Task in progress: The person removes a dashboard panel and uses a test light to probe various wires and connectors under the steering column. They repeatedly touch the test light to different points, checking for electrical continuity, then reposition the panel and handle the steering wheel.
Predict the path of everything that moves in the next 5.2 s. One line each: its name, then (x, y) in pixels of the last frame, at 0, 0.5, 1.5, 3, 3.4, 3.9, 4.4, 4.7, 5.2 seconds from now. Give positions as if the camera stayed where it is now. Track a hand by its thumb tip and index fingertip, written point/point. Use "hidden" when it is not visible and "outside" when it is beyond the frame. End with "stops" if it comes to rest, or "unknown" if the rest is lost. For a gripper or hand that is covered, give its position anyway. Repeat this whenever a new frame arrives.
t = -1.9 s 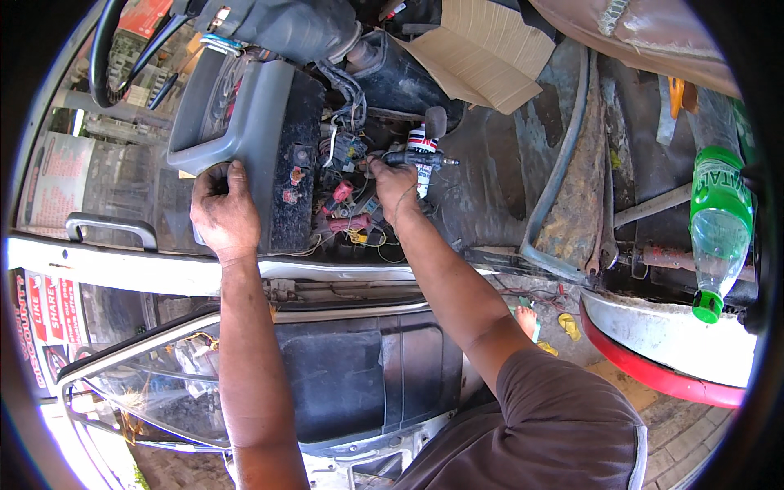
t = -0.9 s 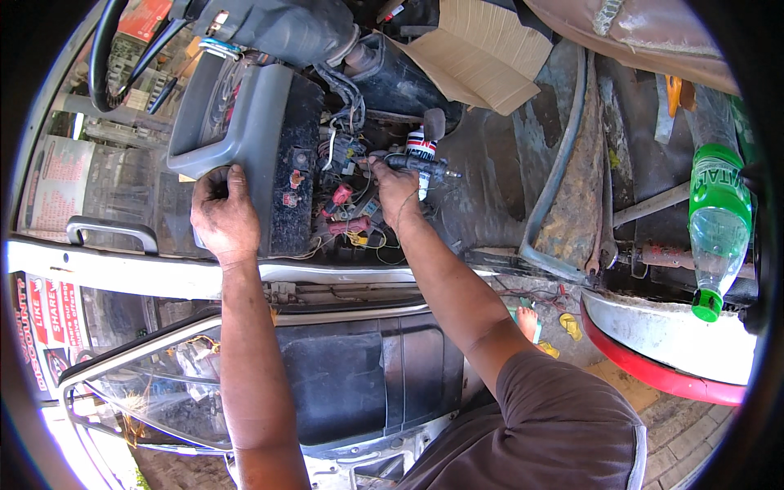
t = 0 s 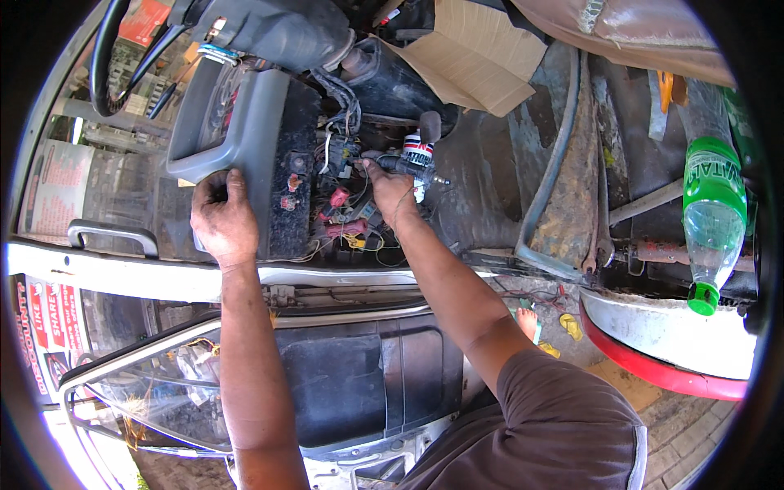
dark pen-shaped test light with metal tip: (408, 168) (411, 162) (415, 163) (417, 161) (416, 161) (412, 158) (414, 234) stops
left hand: (235, 172)/(229, 180) (245, 172)/(239, 179) (240, 173)/(233, 174) (238, 174)/(233, 179) (237, 173)/(232, 180) (238, 173)/(234, 180) (259, 162)/(249, 164) (274, 160)/(245, 128) unknown
right hand: (366, 162)/(364, 161) (371, 160)/(368, 155) (373, 158)/(366, 158) (372, 156)/(368, 156) (370, 157)/(366, 156) (366, 153)/(365, 156) (459, 208)/(449, 185) (483, 286)/(480, 273) (487, 268)/(493, 262)

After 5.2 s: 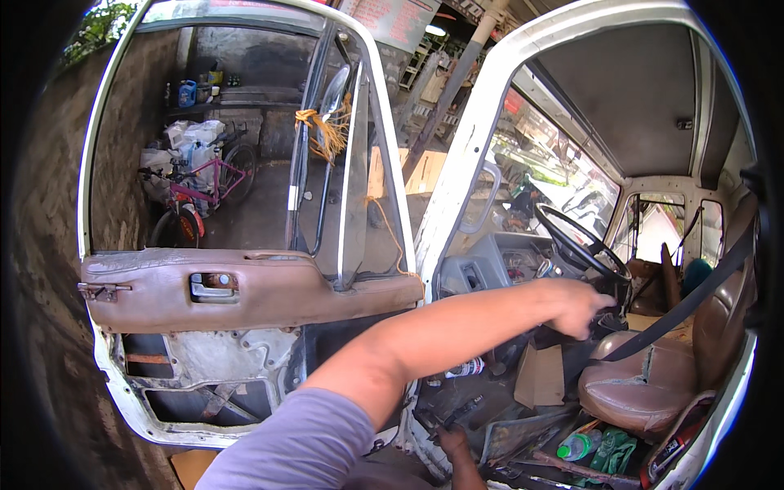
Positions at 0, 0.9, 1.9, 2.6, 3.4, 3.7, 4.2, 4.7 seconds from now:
left hand: (578, 337)/(606, 298) (385, 296)/(372, 283) (375, 290)/(361, 273) (375, 292)/(358, 279) (378, 295)/(358, 280) (383, 295)/(364, 283) (382, 298)/(362, 289) (375, 293)/(358, 280)
right hand: (435, 427)/(435, 429) (421, 433)/(420, 435) (424, 401)/(421, 402) (422, 417)/(422, 407) (424, 431)/(412, 434) (471, 396)/(466, 392) (587, 324)/(582, 321) (589, 247)/(592, 264)

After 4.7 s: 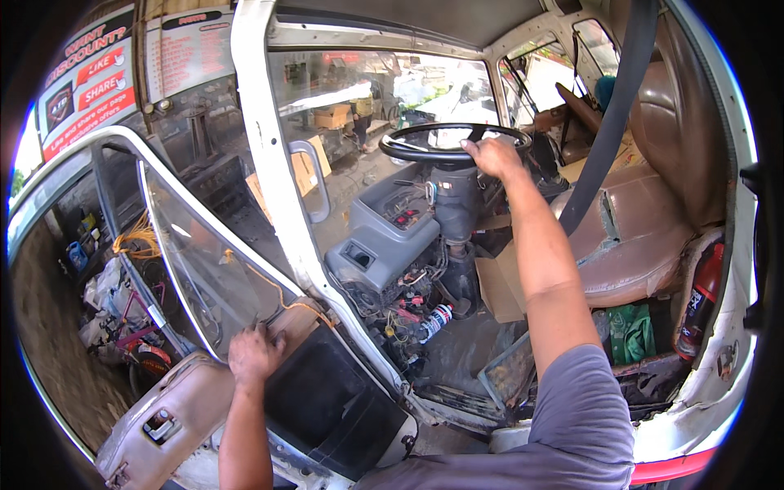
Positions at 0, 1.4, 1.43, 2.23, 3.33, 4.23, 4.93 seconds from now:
right hand: (461, 143)/(479, 155) (453, 149)/(463, 153) (452, 149)/(462, 153) (450, 148)/(465, 153) (474, 141)/(486, 148) (475, 134)/(483, 139) (476, 136)/(477, 137)

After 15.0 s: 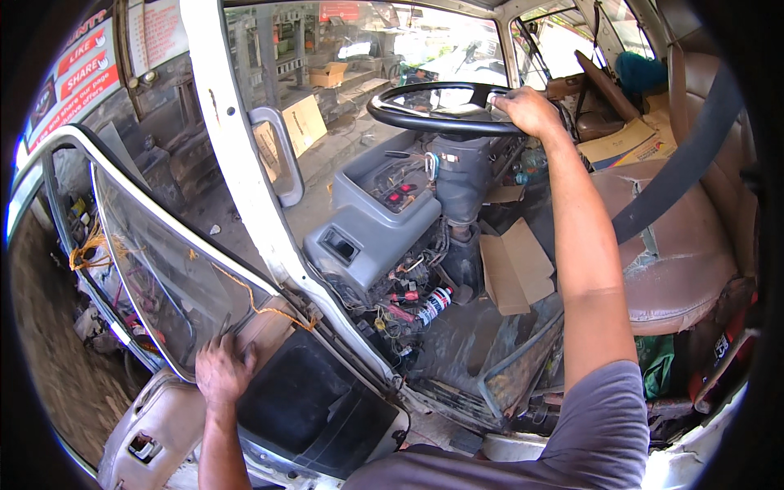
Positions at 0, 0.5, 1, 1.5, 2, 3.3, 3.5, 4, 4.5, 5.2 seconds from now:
right hand: (492, 99)/(505, 108) (491, 99)/(503, 109) (488, 94)/(501, 101) (493, 97)/(505, 99) (498, 91)/(502, 85) (497, 94)/(507, 98) (495, 93)/(510, 97) (503, 96)/(517, 105) (501, 93)/(511, 97) (470, 99)/(484, 101)

